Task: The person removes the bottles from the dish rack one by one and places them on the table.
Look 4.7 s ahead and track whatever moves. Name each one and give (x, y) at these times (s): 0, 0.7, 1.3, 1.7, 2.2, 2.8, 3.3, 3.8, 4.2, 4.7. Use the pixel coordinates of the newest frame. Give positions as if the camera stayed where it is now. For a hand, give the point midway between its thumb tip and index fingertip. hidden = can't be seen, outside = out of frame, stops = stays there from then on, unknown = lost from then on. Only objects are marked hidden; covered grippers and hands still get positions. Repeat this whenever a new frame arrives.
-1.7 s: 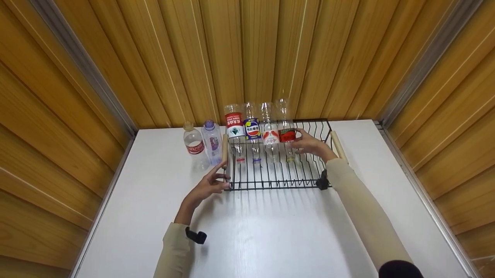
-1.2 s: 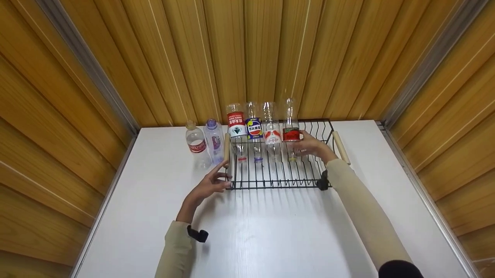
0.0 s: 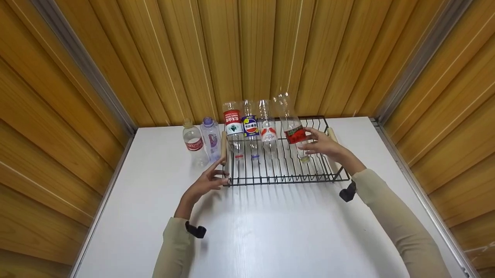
clear bottle with red label and yellow cap: (292, 129) (276, 150) (269, 158) (266, 164) (266, 166) (264, 168) (253, 167) (240, 161) (232, 157) (225, 152)
left hand: (230, 171) (230, 171) (229, 163) (240, 167) (245, 170) (246, 173) (234, 175) (222, 172) (215, 171) (211, 170)
right hand: (305, 140) (299, 153) (293, 158) (290, 163) (289, 165) (291, 164) (318, 147) (338, 146) (341, 146) (343, 149)

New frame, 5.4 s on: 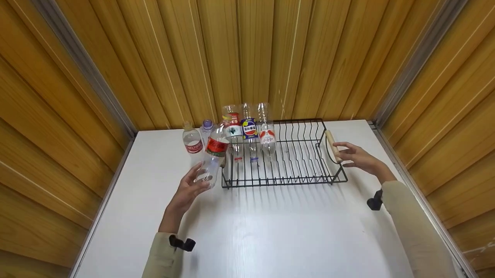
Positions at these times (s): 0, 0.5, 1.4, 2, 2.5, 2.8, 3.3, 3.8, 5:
clear bottle with red label and yellow cap: (215, 152) (206, 153) (181, 158) (180, 164) (178, 160) (177, 155) stops
left hand: (210, 175) (210, 175) (198, 175) (189, 177) (186, 172) (185, 167) (186, 165) (188, 165) (186, 180)

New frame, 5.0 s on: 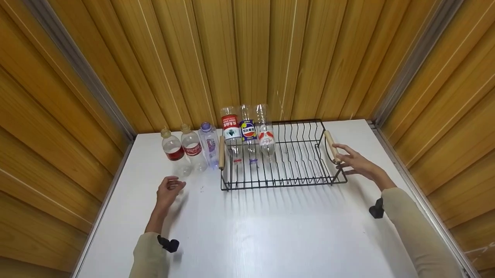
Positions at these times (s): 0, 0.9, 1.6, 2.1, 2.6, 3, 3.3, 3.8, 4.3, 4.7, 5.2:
clear ribbed bottle with white and red label: (265, 134) (265, 134) (265, 134) (265, 134) (265, 134) (265, 134) (265, 134) (266, 134) (265, 133) (272, 132) (281, 129)
left hand: (185, 183) (224, 170) (230, 168) stops
right hand: (339, 152) (340, 152) (339, 152) (334, 138) (305, 138) (285, 140) (279, 141) (277, 142) (275, 140) (279, 139) (289, 138)

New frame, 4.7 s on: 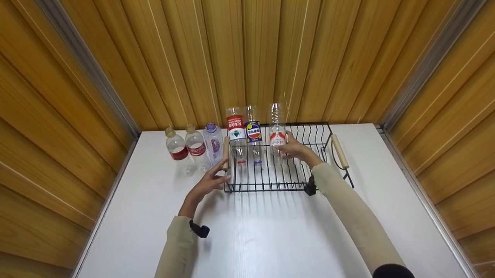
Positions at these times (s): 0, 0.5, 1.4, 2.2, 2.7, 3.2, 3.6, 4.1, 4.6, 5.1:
clear ribbed bottle with white and red label: (278, 134) (287, 132) (288, 143) (279, 157) (271, 173) (274, 177) (271, 184) (270, 187) (268, 180) (256, 175)
left hand: (233, 170) (233, 169) (234, 170) (226, 170) (232, 170) (242, 175) (250, 186) (254, 193) (251, 189) (240, 186)
right hand: (285, 141) (295, 140) (299, 152) (296, 166) (291, 173) (294, 177) (293, 181) (291, 183) (298, 174) (326, 160)

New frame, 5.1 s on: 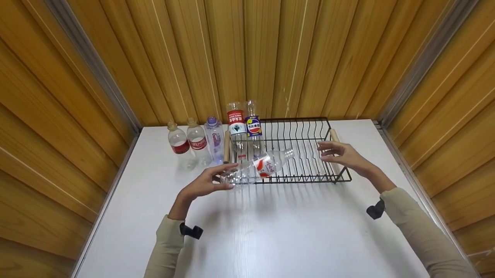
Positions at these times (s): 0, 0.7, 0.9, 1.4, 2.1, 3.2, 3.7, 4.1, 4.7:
clear ribbed bottle with white and red label: (256, 168) (226, 150) (218, 145) (203, 148) (185, 152) (169, 176) (170, 178) (169, 174) (164, 161)
left hand: (240, 179) (215, 167) (209, 164) (201, 167) (192, 169) (177, 184) (177, 187) (175, 183) (169, 171)
right hand: (324, 154) (347, 151) stops

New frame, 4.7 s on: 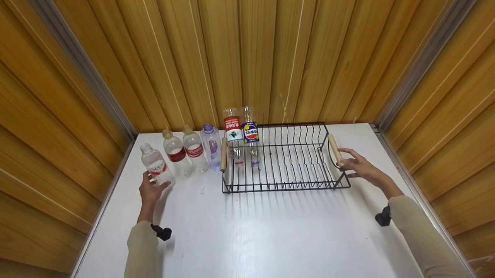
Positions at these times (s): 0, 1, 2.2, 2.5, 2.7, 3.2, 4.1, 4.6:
left hand: (164, 180) (165, 175) (190, 183) (210, 179) (219, 176) (228, 176) stops
right hand: (344, 157) (345, 157) (345, 156) (345, 156) (345, 156) (345, 156) (299, 140) (274, 142)

